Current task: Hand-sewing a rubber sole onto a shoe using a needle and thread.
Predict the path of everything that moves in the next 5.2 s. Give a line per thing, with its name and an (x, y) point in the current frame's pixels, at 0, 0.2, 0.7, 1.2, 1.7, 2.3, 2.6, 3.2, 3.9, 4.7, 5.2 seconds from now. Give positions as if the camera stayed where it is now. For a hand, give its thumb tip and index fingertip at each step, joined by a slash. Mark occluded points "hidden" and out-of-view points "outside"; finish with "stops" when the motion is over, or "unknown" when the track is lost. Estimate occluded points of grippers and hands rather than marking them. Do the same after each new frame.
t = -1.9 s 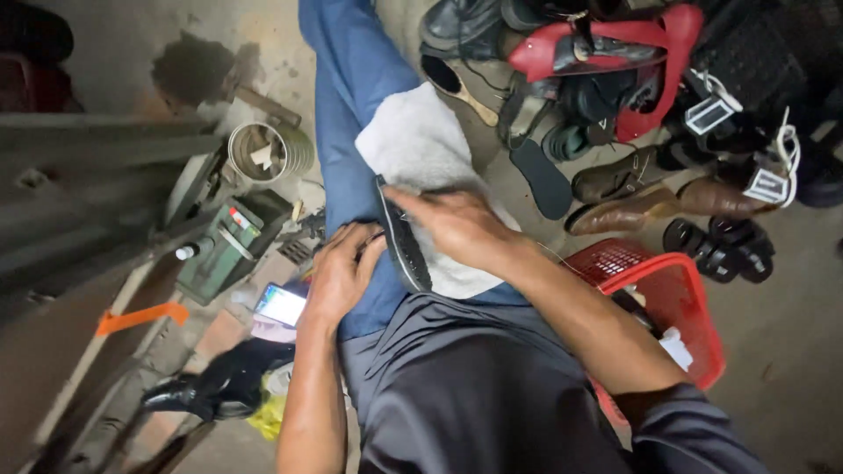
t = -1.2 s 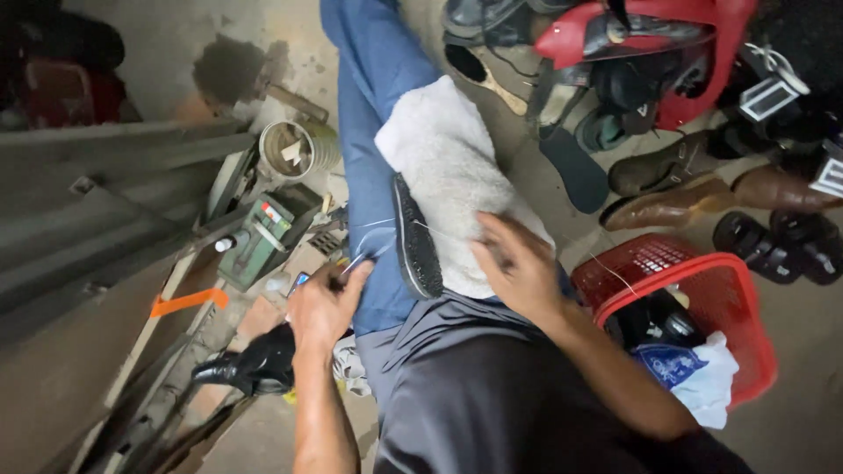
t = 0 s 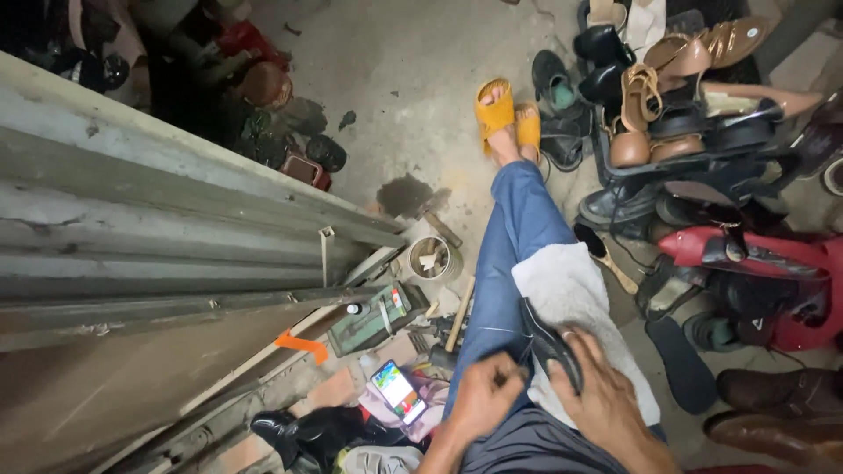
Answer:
black shoe sole with white stitching: (551, 345) (558, 348) (549, 355) (560, 349) (597, 348) (577, 355) (573, 357) (564, 355) (578, 354) (624, 338) (637, 346)
sewing awl needle: (519, 362) (515, 357) (516, 342) (521, 346) (410, 361) (549, 367) (547, 366) (537, 363) (543, 350) (551, 335) (603, 344)
white sewing thread: (501, 330) (501, 334) (520, 338) (537, 340) (494, 345) (508, 349) (507, 350) (504, 349) (506, 347) (583, 333) (583, 333)
left hand: (513, 367)/(505, 381) (512, 363)/(503, 379) (516, 348)/(518, 332) (521, 353)/(521, 345) (413, 369)/(405, 358) (550, 378)/(558, 365) (548, 376)/(553, 363) (541, 372)/(549, 357) (550, 367)/(558, 351) (539, 351)/(546, 340) (574, 367)/(598, 351)
right hand: (557, 365)/(563, 345) (572, 376)/(577, 362) (626, 376)/(650, 348) (563, 382)/(576, 347) (614, 377)/(610, 386) (604, 425)/(597, 351) (614, 371)/(585, 331) (615, 361)/(612, 329) (623, 398)/(614, 383) (645, 353)/(652, 366) (684, 388)/(682, 373)

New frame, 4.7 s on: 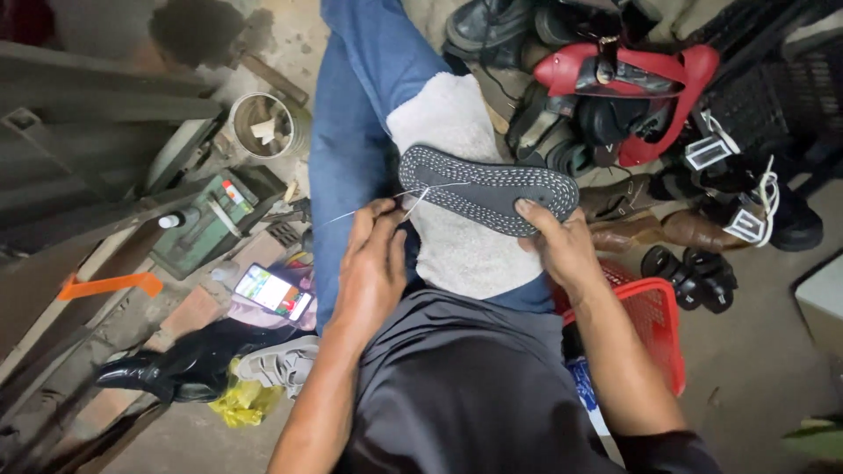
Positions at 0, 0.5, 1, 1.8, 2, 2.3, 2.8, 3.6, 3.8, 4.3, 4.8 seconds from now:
black shoe sole with white stitching: (489, 192) (503, 201) (506, 208) (466, 219) (454, 224) (440, 234) (427, 251) (423, 258) (419, 261) (428, 243) (441, 227)
sewing awl needle: (410, 208) (466, 215) (472, 221) (423, 220) (416, 226) (414, 227) hidden hidden hidden (364, 259) (407, 240)
white sewing thread: (382, 201) (382, 201) (382, 201) (382, 201) (382, 201) (382, 201) (382, 201) (603, 301) (442, 244) (386, 234) (381, 222)
left hand: (399, 232)/(406, 216) (436, 251)/(460, 224) (438, 260)/(467, 233) (395, 256)/(422, 236) (386, 255)/(412, 237) (395, 252)/(424, 235) (391, 249)/(393, 254) (390, 249)/(401, 261) (383, 258)/(381, 267) (376, 266)/(358, 284) (415, 249)/(420, 242)
right hand: (510, 204)/(517, 213) (548, 233)/(547, 218) (548, 239)/(541, 231) (483, 254)/(482, 242) (463, 254)/(467, 241) (441, 268)/(451, 236) (440, 250)/(443, 219) (451, 260)/(424, 234) (455, 248)/(432, 215) (483, 249)/(478, 244) (438, 266)/(449, 201)

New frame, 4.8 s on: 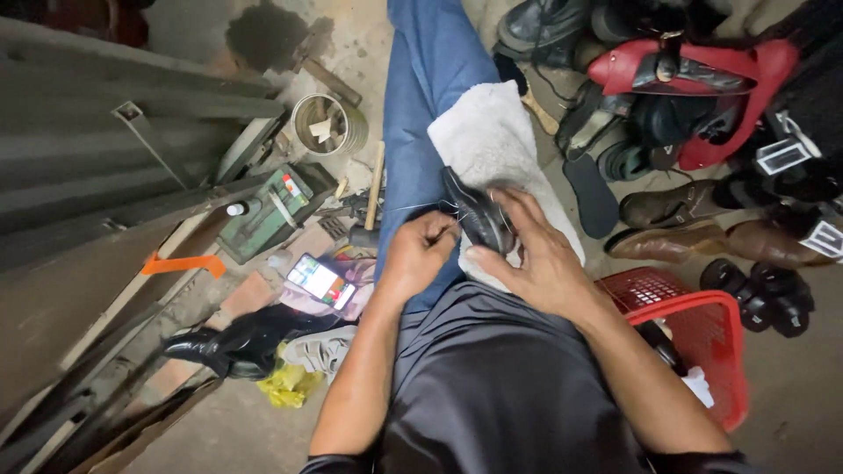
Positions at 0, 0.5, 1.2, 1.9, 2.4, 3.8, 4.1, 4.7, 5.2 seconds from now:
black shoe sole with white stitching: (479, 213) (489, 216) (479, 220) (483, 219) (502, 213) (528, 214) (518, 215) (457, 221) (460, 220)
sewing awl needle: (445, 226) (448, 223) (297, 263) (453, 230) hidden (499, 217) (486, 220) hidden hidden
white sewing thread: (421, 207) (452, 212) (397, 233) (408, 229) (408, 230) (416, 228) stops
left hand: (452, 236)/(458, 229) (448, 221)/(434, 234) (297, 263)/(296, 281) (455, 236)/(465, 227) (477, 242)/(487, 221) (474, 251)/(497, 233) (464, 246)/(482, 238) (433, 223)/(449, 216) (447, 222)/(446, 220)
right hand: (473, 251)/(490, 189) (491, 236)/(514, 253) (584, 215)/(589, 215) (567, 182)/(563, 220) (516, 235)/(539, 258) (574, 227)/(570, 262) (531, 252)/(538, 247) (537, 189)/(559, 186) (491, 220)/(479, 202)

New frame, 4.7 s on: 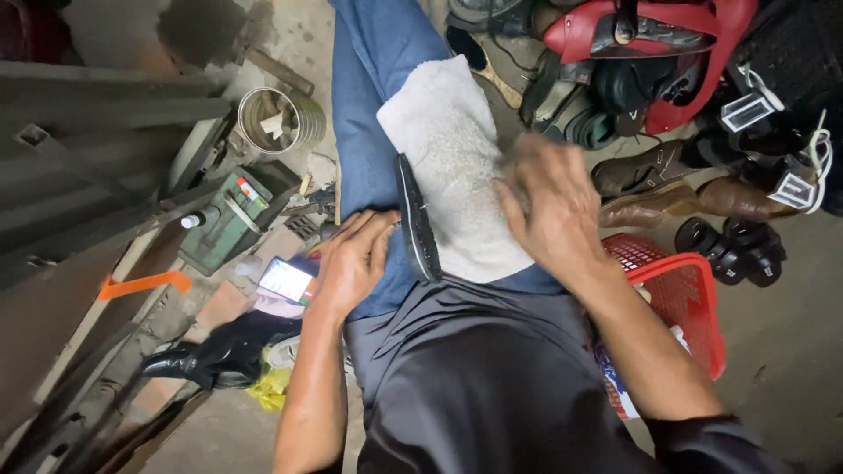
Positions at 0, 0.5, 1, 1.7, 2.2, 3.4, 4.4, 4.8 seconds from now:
black shoe sole with white stitching: (418, 220) (421, 219) (423, 219) (431, 211) (430, 210) (450, 202) (440, 206) (454, 200)
sewing awl needle: hidden hidden hidden (397, 218) (383, 230) hidden (405, 225) (418, 222)
white sewing thread: (371, 234) (371, 234) (433, 206) (426, 205) (391, 216) (401, 214) (351, 224) (360, 224)
left hand: (391, 226)/(408, 216) (405, 223)/(405, 221) (408, 216)/(407, 227) (411, 232)/(392, 232) (399, 238)/(380, 247) (406, 246)/(407, 242) (409, 231)/(419, 214) (428, 230)/(437, 209)
right hand: (489, 180)/(512, 174) (449, 216)/(434, 199) (456, 212)/(439, 203) (458, 216)/(433, 178) (487, 213)/(493, 229) (447, 234)/(476, 231) (529, 175)/(530, 209) (467, 265)/(488, 230)

